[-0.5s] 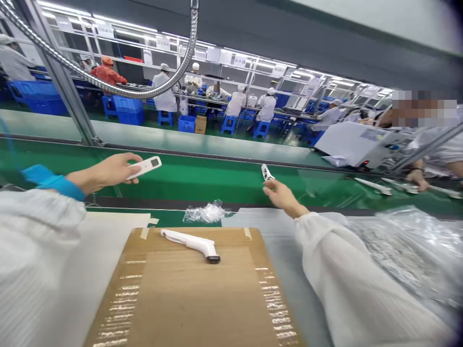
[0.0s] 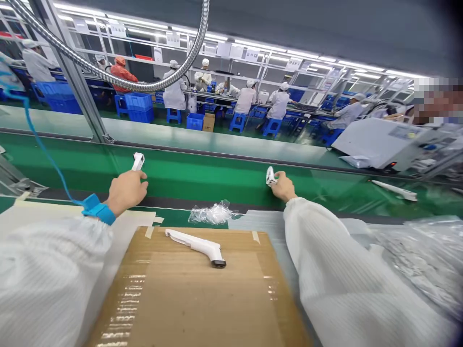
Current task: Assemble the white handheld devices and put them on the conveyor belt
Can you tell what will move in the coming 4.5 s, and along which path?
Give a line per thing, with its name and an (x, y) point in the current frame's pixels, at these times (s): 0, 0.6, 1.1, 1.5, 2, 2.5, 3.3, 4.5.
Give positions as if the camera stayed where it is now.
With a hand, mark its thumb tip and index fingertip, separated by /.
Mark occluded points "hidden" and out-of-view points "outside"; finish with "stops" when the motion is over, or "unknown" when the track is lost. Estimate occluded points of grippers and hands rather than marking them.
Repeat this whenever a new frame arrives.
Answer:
white handheld thermometer with display: (137, 163) (84, 174) stops
white thermometer body with circuit board: (271, 176) (236, 241) (180, 214) (174, 217) (198, 230) (180, 217) (238, 250) (145, 169)
white plastic front cover: hidden outside outside (444, 315) (410, 278) (237, 275) hidden hidden
left hand: (148, 181)/(147, 179) (228, 245)/(230, 246) (183, 222)/(188, 235) (183, 215)/(185, 231) (214, 240)/(207, 241) (189, 220)/(186, 229) (229, 267)/(227, 245) (157, 170)/(149, 172)
right hand: (270, 184)/(271, 176) (272, 224)/(260, 218) (228, 218)/(227, 225) (323, 228)/(323, 228) (338, 236)/(340, 221) (225, 232)/(215, 214) (261, 213)/(244, 227) (209, 251)/(207, 242)

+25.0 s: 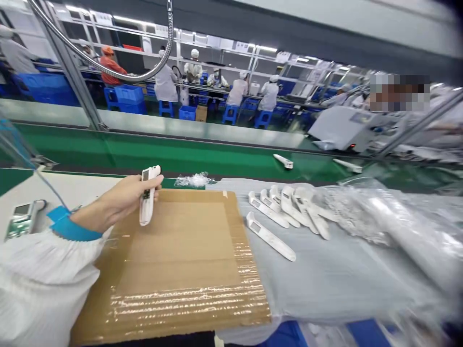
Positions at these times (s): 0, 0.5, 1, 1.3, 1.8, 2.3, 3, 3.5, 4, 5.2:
white thermometer body with circuit board: (148, 195) (175, 188) (177, 185) (163, 178) (166, 178) (162, 177) (171, 180) (179, 174) (205, 191) (201, 181)
white plastic front cover: (271, 237) (271, 237) (271, 237) (271, 237) (271, 237) (271, 237) (252, 209) hidden hidden hidden
left hand: (169, 179)/(160, 187) (193, 190)/(193, 183) (191, 199)/(197, 186) (174, 186)/(175, 179) (176, 190)/(180, 182) (172, 176)/(171, 173) (180, 177)/(186, 184) (185, 185)/(187, 178) (204, 207)/(200, 199) (191, 186)/(191, 194)

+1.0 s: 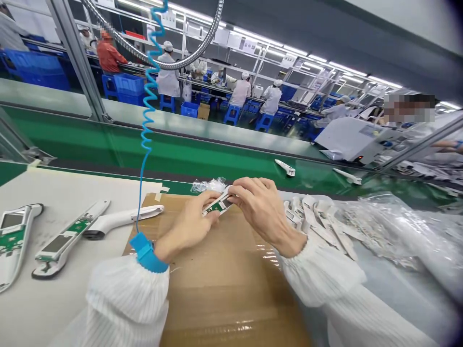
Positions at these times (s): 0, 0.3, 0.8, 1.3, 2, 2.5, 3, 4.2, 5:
white thermometer body with circuit board: (218, 203) (188, 188) (195, 190) (189, 187) (203, 193) (213, 187) (241, 208) (235, 195) (183, 149)
white plastic front cover: (294, 255) (294, 255) (294, 255) (294, 255) (278, 224) hidden hidden hidden hidden
white thermometer body with circuit board: (285, 168) (285, 168) (285, 168) (285, 168) (285, 168) (285, 168) (285, 168) (285, 168) (209, 153)
left hand: (219, 214)/(225, 199) (195, 195)/(195, 186) (198, 199)/(200, 191) (196, 185)/(191, 180) (207, 187)/(210, 194) (211, 196)/(211, 187) (230, 222)/(221, 210) (217, 197)/(214, 206) (230, 155)/(222, 156)
right hand: (234, 195)/(230, 195) (220, 193)/(219, 198) (215, 184)/(212, 193) (233, 181)/(230, 180) (281, 195)/(279, 199) (220, 187)/(215, 183) (240, 188)/(237, 195) (242, 185)/(237, 189) (235, 189)/(238, 187)

